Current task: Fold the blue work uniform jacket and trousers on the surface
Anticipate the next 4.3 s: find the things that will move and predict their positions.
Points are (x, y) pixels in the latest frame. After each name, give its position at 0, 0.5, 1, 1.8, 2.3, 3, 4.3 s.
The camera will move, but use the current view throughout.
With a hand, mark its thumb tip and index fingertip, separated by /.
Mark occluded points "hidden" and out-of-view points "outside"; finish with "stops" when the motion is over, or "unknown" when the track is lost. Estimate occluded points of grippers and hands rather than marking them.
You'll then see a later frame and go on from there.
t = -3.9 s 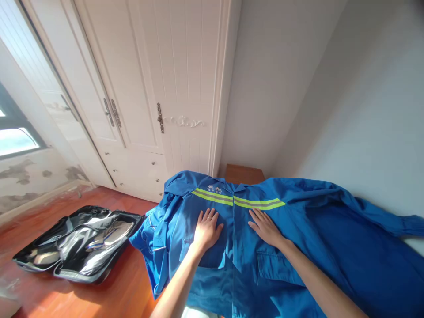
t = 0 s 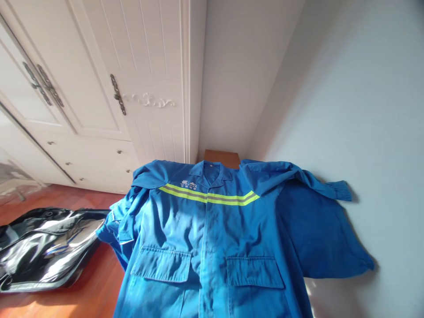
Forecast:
blue work jacket with reflective stripe: (205, 247) (205, 247) (205, 247) (226, 214) (220, 220) (234, 211) (204, 229)

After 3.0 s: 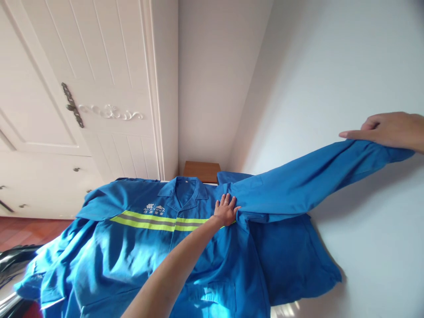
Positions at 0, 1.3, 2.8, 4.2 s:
blue work jacket with reflective stripe: (171, 261) (171, 262) (181, 259) (171, 265)
left hand: (240, 207)/(234, 198) (208, 244)/(200, 228) (233, 179)/(228, 182) (213, 212)/(211, 200)
right hand: (337, 134)/(359, 142) (265, 240)/(267, 225) (245, 219)/(242, 206) (247, 239)/(233, 226)

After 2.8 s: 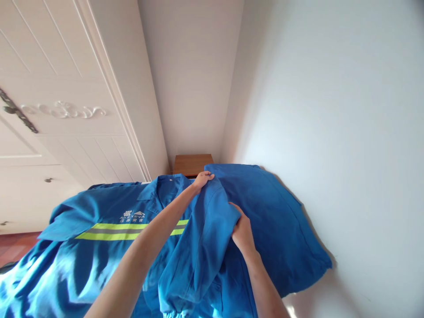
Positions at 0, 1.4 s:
blue work jacket with reflective stripe: (166, 265) (151, 279)
left hand: (217, 174)/(213, 178) (193, 215)/(193, 201)
right hand: (229, 218)/(227, 203) (232, 239)/(218, 227)

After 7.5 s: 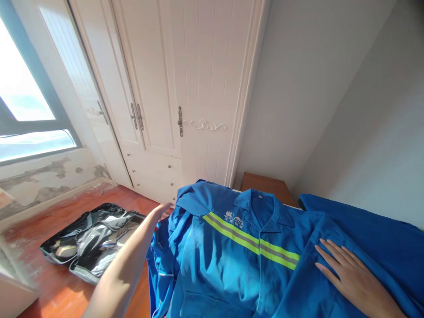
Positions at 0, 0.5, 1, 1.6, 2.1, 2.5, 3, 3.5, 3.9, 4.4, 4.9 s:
blue work jacket with reflective stripe: (255, 283) hidden hidden (270, 290) (264, 286) (269, 298) (261, 292) (257, 291) (256, 284) (260, 289) (259, 288)
right hand: (318, 269)/(313, 246) (323, 273)/(316, 250) (316, 268)/(313, 246) (322, 263)/(312, 247) (326, 275)/(305, 254) outside/(313, 283) outside (233, 188)/(233, 189) (226, 187)/(227, 188) (224, 205)/(228, 201) (232, 196)/(233, 190)

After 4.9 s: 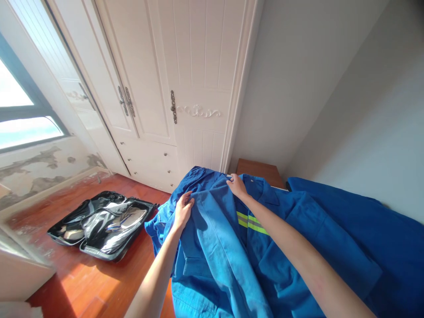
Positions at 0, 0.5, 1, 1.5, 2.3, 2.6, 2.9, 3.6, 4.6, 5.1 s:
blue work jacket with reflective stripe: (246, 253) (246, 251) (245, 251) (247, 259) (255, 267) (257, 271) (259, 276) (257, 276) (254, 269) (252, 265)
left hand: (192, 198)/(193, 191) (194, 200)/(194, 199) (194, 199)/(194, 195) (194, 199)/(194, 193) (215, 252)/(208, 239) (229, 294)/(213, 287) (230, 296)/(217, 299) (221, 299)/(215, 282) (218, 304)/(215, 281) unknown
right hand: (226, 181)/(227, 175) (213, 184)/(214, 183) (212, 178)/(213, 177) (257, 266)/(252, 261) outside/(258, 302) outside/(244, 300) outside (266, 313)/(252, 310) outside/(249, 302) outside/(253, 316)

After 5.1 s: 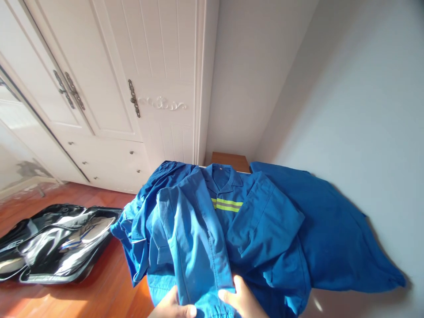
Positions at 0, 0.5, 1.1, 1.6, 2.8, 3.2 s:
blue work jacket with reflective stripe: (222, 240) (221, 234) (223, 234) (224, 222) (226, 227) (226, 227)
right hand: (224, 294)/(224, 281) (258, 276)/(247, 257) (259, 177)/(258, 175) (264, 161)/(263, 162) (262, 201)/(260, 193) (262, 232)/(254, 220)

